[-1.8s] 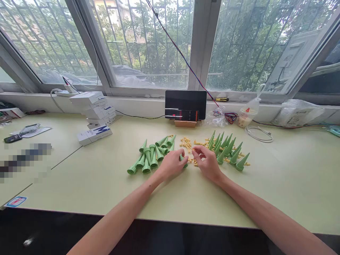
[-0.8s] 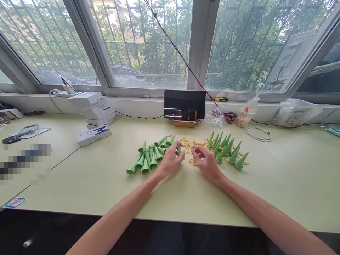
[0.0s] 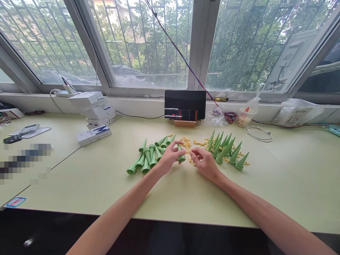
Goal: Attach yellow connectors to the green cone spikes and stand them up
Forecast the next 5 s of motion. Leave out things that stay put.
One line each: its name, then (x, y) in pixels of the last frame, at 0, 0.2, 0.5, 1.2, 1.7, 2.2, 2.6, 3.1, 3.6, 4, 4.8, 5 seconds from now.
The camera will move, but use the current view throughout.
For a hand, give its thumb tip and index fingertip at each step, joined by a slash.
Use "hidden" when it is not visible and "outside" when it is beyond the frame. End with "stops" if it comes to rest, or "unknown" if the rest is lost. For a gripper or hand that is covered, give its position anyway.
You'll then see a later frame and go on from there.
left hand: (187, 150)/(184, 145) (188, 150)/(185, 144) (188, 150)/(184, 143) (187, 148)/(185, 145) (187, 146)/(183, 144) (190, 151)/(188, 154) stops

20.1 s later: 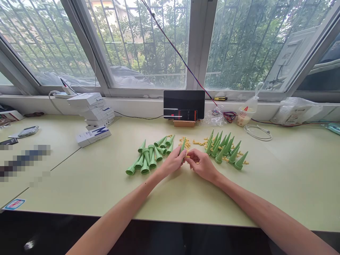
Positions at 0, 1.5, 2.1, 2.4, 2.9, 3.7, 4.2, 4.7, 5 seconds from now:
right hand: (186, 158)/(186, 159) (186, 158)/(187, 162) (187, 156)/(188, 160) (186, 157)/(189, 161) (186, 157)/(187, 158) (186, 158)/(187, 159) (187, 156)/(191, 165) (186, 158)/(186, 160) (188, 156)/(191, 165)

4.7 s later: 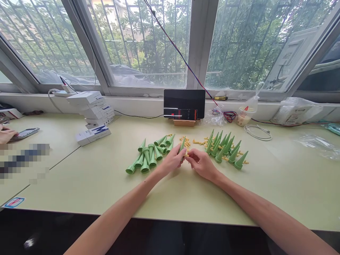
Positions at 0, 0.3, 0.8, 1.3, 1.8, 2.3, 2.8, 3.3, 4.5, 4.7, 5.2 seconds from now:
right hand: (186, 157)/(186, 160) (188, 155)/(190, 164) (186, 157)/(187, 159) (187, 156)/(188, 162) (186, 157)/(186, 160) (188, 157)/(193, 164) (188, 156)/(192, 165) (188, 156)/(189, 161) (189, 155)/(191, 163) (188, 155)/(190, 160) (185, 157)/(188, 163)

